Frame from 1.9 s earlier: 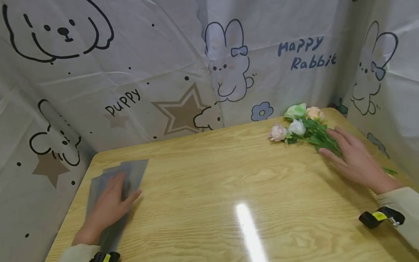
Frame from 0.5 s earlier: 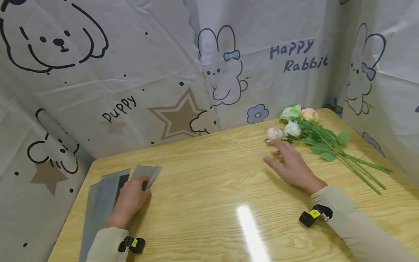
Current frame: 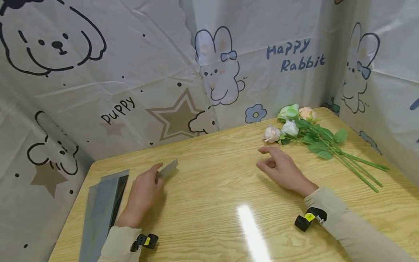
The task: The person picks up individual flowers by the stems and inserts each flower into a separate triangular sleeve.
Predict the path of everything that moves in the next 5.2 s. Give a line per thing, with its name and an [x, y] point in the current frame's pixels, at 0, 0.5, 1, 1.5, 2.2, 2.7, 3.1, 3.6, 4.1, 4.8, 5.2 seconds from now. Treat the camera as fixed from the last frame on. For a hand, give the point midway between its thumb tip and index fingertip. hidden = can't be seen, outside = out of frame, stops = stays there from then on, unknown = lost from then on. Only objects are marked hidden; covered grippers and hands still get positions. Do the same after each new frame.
gray triangular plastic sleeve: [159, 182] [183, 203] [204, 198] [189, 202] [189, 202] [189, 188] [187, 189] [188, 191] [189, 195] [191, 197] [191, 192]
left hand: [158, 168] [196, 163] [218, 155] [234, 162] [234, 165] [233, 164] [224, 150] [238, 165] [241, 168] [241, 169] [238, 166]
right hand: [251, 156] [230, 168] [236, 167] [238, 166] [241, 159] [240, 165] [240, 165] [239, 168] [239, 171] [241, 170] [241, 166]

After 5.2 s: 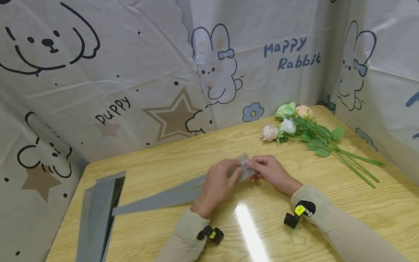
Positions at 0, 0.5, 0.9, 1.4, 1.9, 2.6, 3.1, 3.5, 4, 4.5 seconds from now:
gray triangular plastic sleeve: [190, 192] [190, 198] [189, 199] [193, 189] [198, 185] [197, 189] [198, 192] [198, 193] [199, 195] [202, 189]
left hand: [237, 165] [237, 164] [240, 166] [241, 167] [247, 172] [247, 170] [249, 172] [246, 169] [249, 174] [249, 174]
right hand: [240, 165] [241, 163] [242, 162] [239, 168] [239, 173] [239, 170] [240, 174] stops

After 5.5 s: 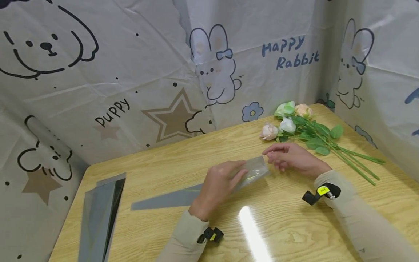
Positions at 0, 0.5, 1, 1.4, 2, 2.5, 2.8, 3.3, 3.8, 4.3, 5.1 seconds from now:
pale pink rose with stem: [269, 132] [269, 132] [269, 132] [269, 132] [270, 131] [272, 121] [272, 114] [272, 103] [292, 88] [321, 75] [384, 63]
right hand: [259, 153] [280, 139] [281, 136] [281, 136] [282, 137] [285, 128] [286, 124] [288, 115] [300, 106] [312, 102] [328, 95]

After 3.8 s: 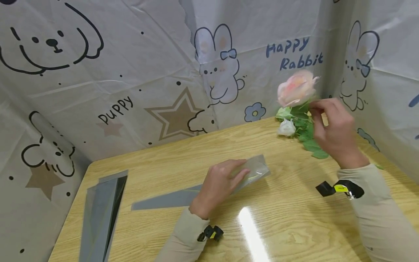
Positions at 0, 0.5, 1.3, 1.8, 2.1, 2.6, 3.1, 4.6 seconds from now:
pale pink rose with stem: [297, 89] [326, 77] [391, 66] [403, 65] [388, 72] [348, 85] [322, 99] [287, 119]
left hand: [242, 165] [241, 164] [237, 162] [236, 161] [237, 161] [236, 160] stops
right hand: [304, 107] [316, 104] [332, 96] [340, 92] [328, 98] [303, 107] [284, 117] [256, 138]

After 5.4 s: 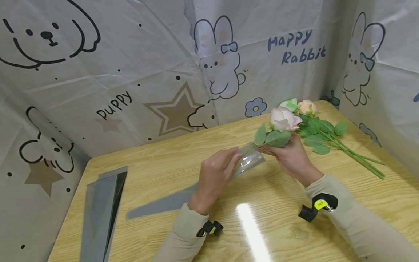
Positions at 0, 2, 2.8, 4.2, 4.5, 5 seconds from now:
gray triangular plastic sleeve: [194, 194] [193, 185] [189, 182] [190, 188] [188, 192] [184, 197]
pale pink rose with stem: [285, 120] [276, 137] [271, 133] [268, 139] [264, 143] [257, 141]
left hand: [235, 152] [235, 150] [225, 145] [229, 146] [228, 148] [225, 147]
right hand: [257, 135] [257, 140] [251, 152] [236, 162] [236, 165] [244, 164]

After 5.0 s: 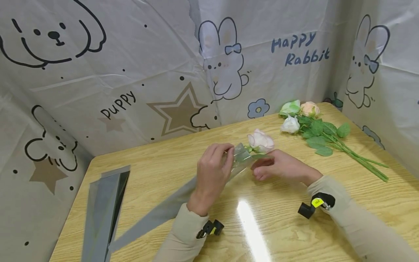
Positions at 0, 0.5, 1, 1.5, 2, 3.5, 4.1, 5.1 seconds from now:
pale pink rose with stem: [261, 142] [262, 147] [261, 148] [255, 149] [247, 155] [242, 162] [241, 172] [238, 172]
right hand: [247, 165] [268, 139] [260, 133] [253, 139] [246, 146] [244, 149] [242, 152] [251, 146]

